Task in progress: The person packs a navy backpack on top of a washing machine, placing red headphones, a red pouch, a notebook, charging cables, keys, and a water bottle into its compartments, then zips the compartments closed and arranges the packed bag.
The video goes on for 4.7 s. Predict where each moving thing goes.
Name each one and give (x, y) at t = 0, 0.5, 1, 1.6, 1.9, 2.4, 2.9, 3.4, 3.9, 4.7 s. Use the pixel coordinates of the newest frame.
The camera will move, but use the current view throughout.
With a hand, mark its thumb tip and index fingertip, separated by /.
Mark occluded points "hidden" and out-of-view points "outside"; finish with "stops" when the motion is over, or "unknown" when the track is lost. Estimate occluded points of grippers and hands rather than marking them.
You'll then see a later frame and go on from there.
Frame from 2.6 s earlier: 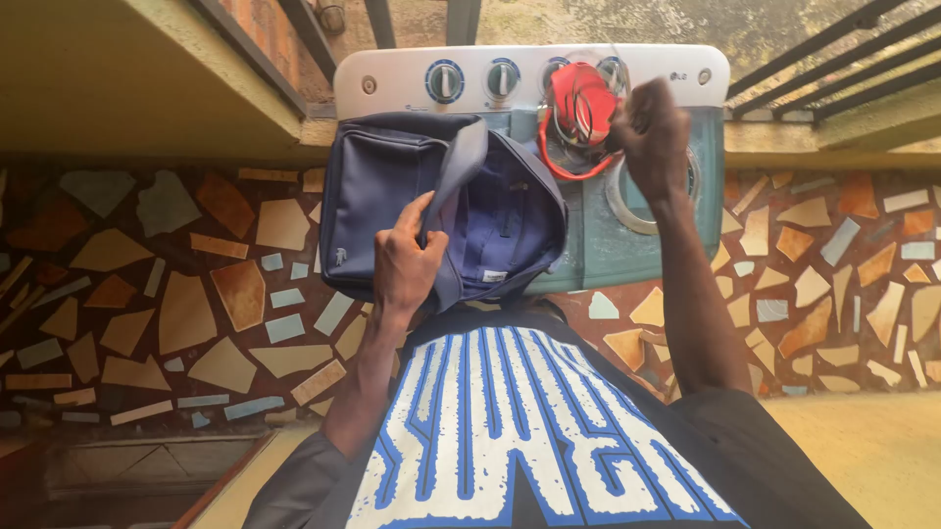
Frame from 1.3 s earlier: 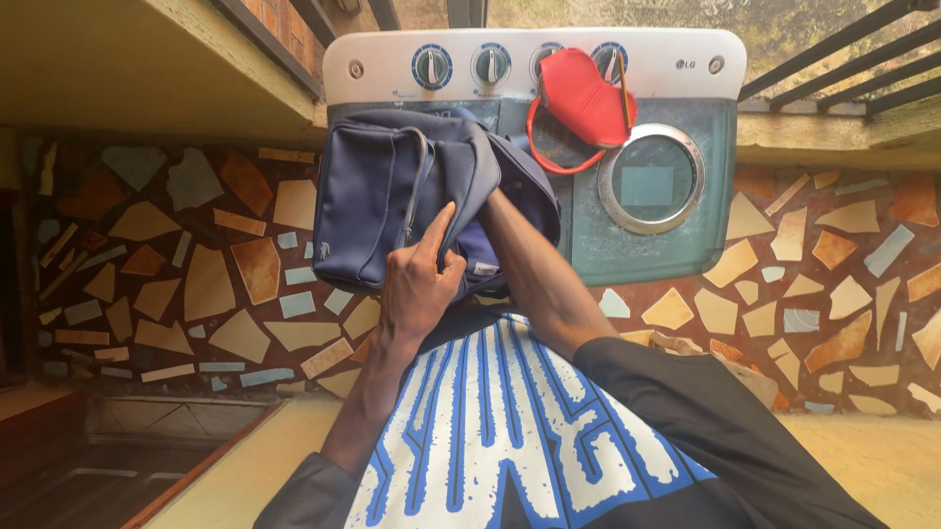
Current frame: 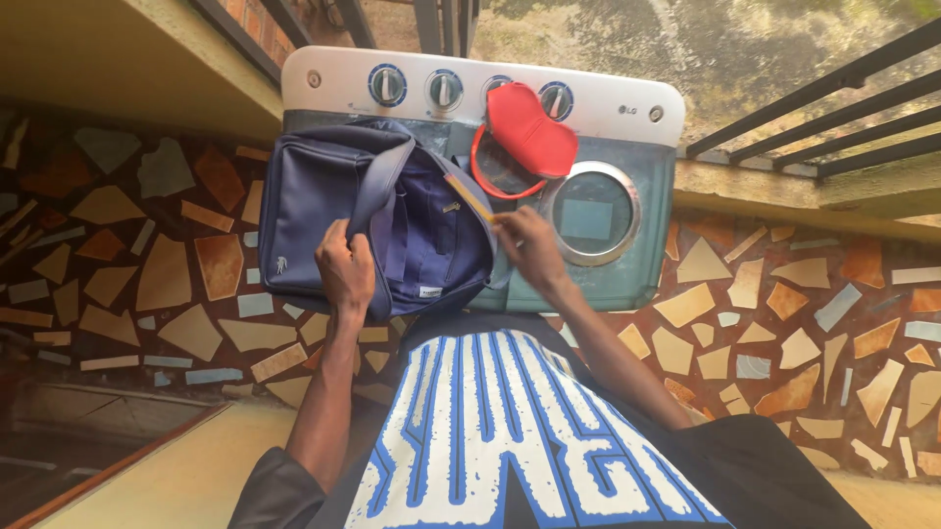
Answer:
navy backpack: (379, 217) (366, 206) (407, 206) (411, 200) (373, 199) (358, 212) (382, 206) (402, 217) (404, 214) (374, 219)
red headphones in a red case: (525, 138) (525, 138) (559, 128) (555, 124) (482, 182) (421, 265) hidden hidden hidden hidden
dark spiral notebook with gold emblem: (468, 147) (468, 147) (468, 147) (468, 147) (468, 147) (468, 147) (468, 147) (508, 147) (496, 143) (438, 228)
left hand: (354, 237)/(360, 234) (367, 224)/(377, 215) (438, 240)/(439, 216) (428, 226)/(431, 208) (350, 216)/(356, 206) (381, 226)/(383, 214) (438, 241)/(432, 213) (486, 267)/(471, 233) (464, 252)/(456, 219) (399, 245)/(400, 217)
right hand: (499, 232)/(495, 222) (390, 181)/(380, 172) (564, 170)/(581, 152) (561, 164)/(594, 109) (509, 231)/(531, 156) (422, 234)/(401, 187) (452, 232)/(446, 221) (503, 181)/(569, 137) (524, 155)/(548, 140) (437, 228)/(450, 211)

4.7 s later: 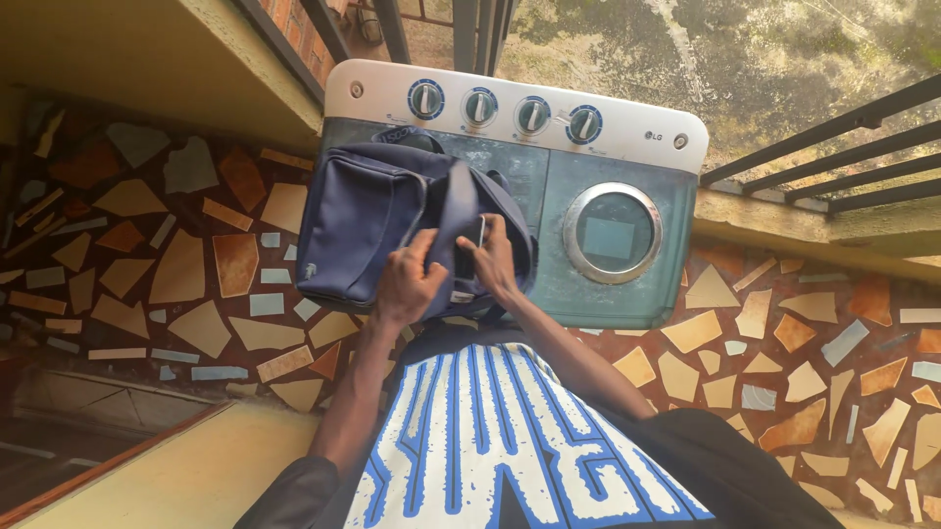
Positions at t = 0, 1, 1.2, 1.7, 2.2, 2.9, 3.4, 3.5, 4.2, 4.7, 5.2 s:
navy backpack: (412, 232) (427, 233) (420, 227) (500, 155) (492, 184) (477, 182) (489, 217) (483, 221) (485, 210) (461, 194) (514, 194)
dark spiral notebook with gold emblem: (470, 242) hidden hidden hidden hidden (500, 193) hidden hidden hidden hidden hidden
left hand: (435, 258)/(436, 231) (449, 140)/(446, 116) (457, 170)/(454, 144) (406, 152)/(402, 138) (376, 187)/(373, 165) (366, 205)/(372, 218) (358, 196)/(351, 226) (352, 191)/(337, 228) (507, 183)/(485, 206) (404, 215)/(367, 130) (447, 255)/(455, 252)
right hand: (466, 241)/(479, 224) (486, 290)/(501, 307) (476, 265)/(493, 276) (560, 200)/(618, 157) (606, 209)/(605, 181) (589, 222)/(575, 224) (626, 225)/(639, 249) (638, 234)/(653, 260) (571, 206)/(563, 216) (553, 218)/(542, 205) (515, 92)/(536, 95)

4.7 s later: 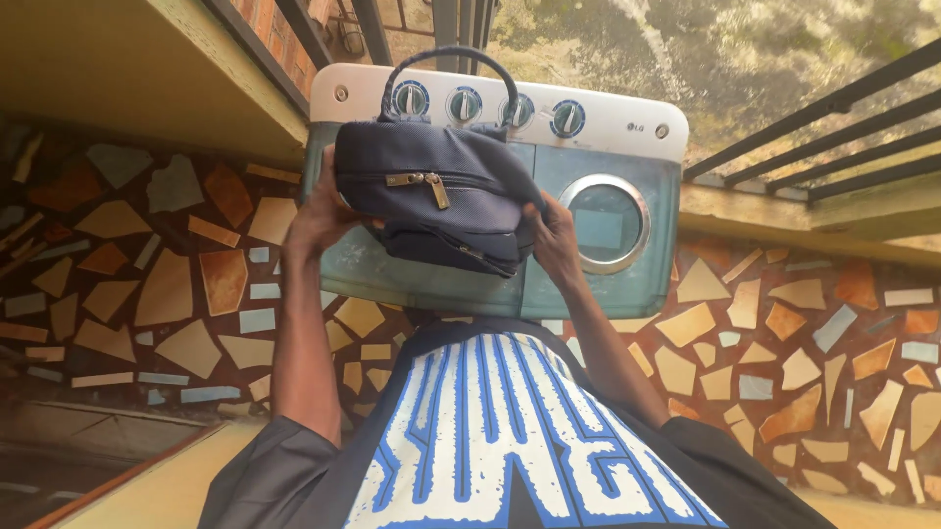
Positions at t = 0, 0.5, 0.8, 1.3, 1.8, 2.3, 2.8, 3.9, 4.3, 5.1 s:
navy backpack: (438, 191) (489, 190) (491, 194) (487, 197) (486, 204) (515, 186) (506, 190) (497, 189) (500, 178) (507, 179)
left hand: (384, 213)/(346, 133) (429, 250)/(437, 249) (438, 242)/(445, 243) (413, 171)/(379, 144) (405, 180)/(367, 161) (488, 144)/(481, 83) (508, 187)/(554, 135) (504, 184)/(489, 178) (482, 171)/(475, 153) (389, 121)/(367, 107)
right hand: (526, 209)/(517, 199) (483, 93)/(504, 95) (466, 113)/(477, 115) (557, 190)/(607, 195) (551, 192)/(595, 188) (564, 250)/(568, 234) (508, 303)/(497, 288) (567, 230)/(576, 202) (485, 178)/(501, 151) (632, 198)/(627, 197)

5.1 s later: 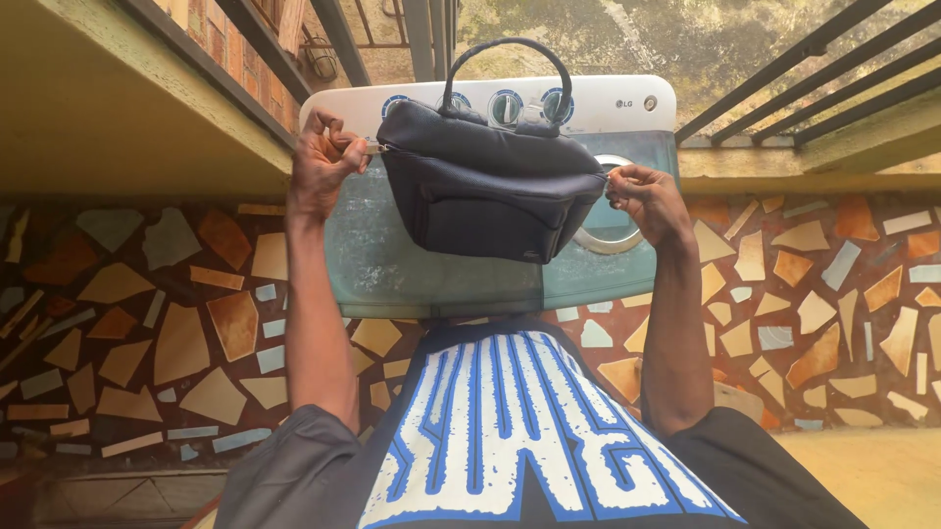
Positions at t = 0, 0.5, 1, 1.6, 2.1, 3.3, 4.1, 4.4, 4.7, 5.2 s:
navy backpack: (490, 179) (496, 169) (482, 199) (478, 169) (453, 218) (506, 198) (465, 196) (464, 209) (460, 219) (444, 226)
left hand: (365, 143)/(342, 134) (407, 125)/(405, 114) (395, 125)/(395, 118) (334, 107)/(304, 102) (336, 165)/(320, 173) (512, 48)/(533, 48) (414, 52)/(396, 26) (434, 87)/(421, 58) (457, 117)/(443, 89) (433, 133)/(417, 106)
right hand: (616, 177)/(610, 177) (603, 210)/(600, 209) (581, 259)/(577, 257) (623, 179)/(616, 176) (581, 243)/(576, 242) (516, 313)/(528, 246) (507, 367)/(504, 354) (511, 348)/(496, 336) (449, 226)/(435, 191) (437, 238)/(436, 209)

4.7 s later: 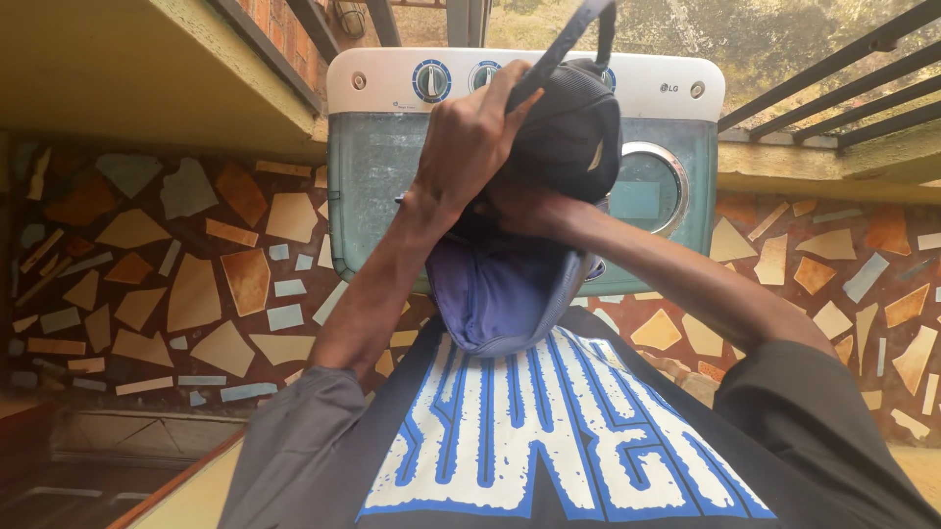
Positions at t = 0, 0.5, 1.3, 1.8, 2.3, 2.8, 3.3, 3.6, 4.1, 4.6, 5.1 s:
navy backpack: (522, 206) (503, 212) (465, 216) (436, 187) (440, 189) (427, 196) (439, 195) (467, 197) (473, 183) (468, 193) (453, 211)
red headphones in a red case: hidden hidden hidden (411, 250) (466, 234) (520, 218) (572, 202) (615, 126) (560, 124) (574, 129) (574, 129)
dark spiral notebook with gold emblem: hidden hidden (658, 119) (569, 135) (557, 112) stops
left hand: (532, 97)/(520, 65) (504, 112)/(487, 81) (386, 139)/(374, 130) (329, 158)/(313, 146) (380, 201)/(360, 183) (387, 214)/(375, 194) (381, 206)/(367, 189) (383, 208)/(368, 193) (417, 203)/(400, 189) (465, 219)/(451, 203) (451, 244)/(439, 223)
right hand: (493, 211)/(481, 174) (476, 222)/(477, 192) (687, 174)/(686, 165) (597, 147)/(621, 141) (383, 236)/(374, 236) (391, 241)/(386, 220) (633, 191)/(631, 150) (660, 108)/(654, 82) (588, 91)/(582, 86) (430, 252)/(419, 242) (410, 272)/(405, 258)

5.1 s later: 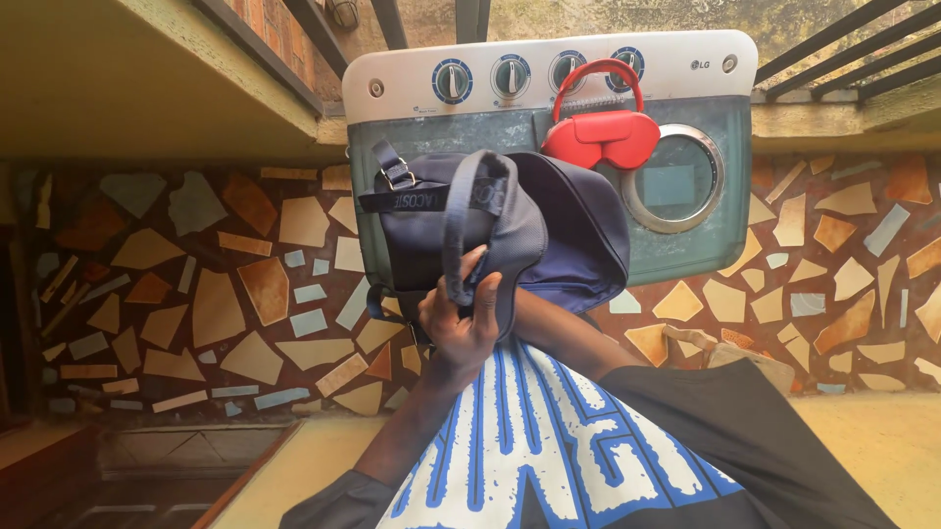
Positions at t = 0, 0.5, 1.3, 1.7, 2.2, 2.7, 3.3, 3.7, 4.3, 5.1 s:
navy backpack: (493, 242) (502, 244) (520, 233) (504, 236) (483, 241) (487, 251) (519, 249) (536, 242) (534, 240) (485, 252)
bundle of charging cables: hidden hidden (527, 265) (527, 265) hidden hidden (687, 140) (621, 105) (589, 129) (589, 129)
black oblong case: hidden (522, 239) (597, 101) (614, 98) stops
left hand: (494, 277)/(479, 256) (458, 261)/(441, 240) (482, 249)/(462, 232) (489, 251)/(471, 235) (493, 272)/(478, 250) (477, 273)/(460, 249) (497, 258)/(478, 239) (504, 256)/(483, 239) (493, 253)/(475, 238) (495, 285)/(479, 263)
right hand: (440, 289)/(433, 274) (500, 255)/(519, 217) (623, 80)/(630, 75) (528, 238)/(513, 239) (442, 291)/(441, 296) (486, 274)/(478, 254) (686, 91)/(675, 93) (620, 70)/(606, 75) (619, 171)/(585, 171) (508, 289)/(489, 278)

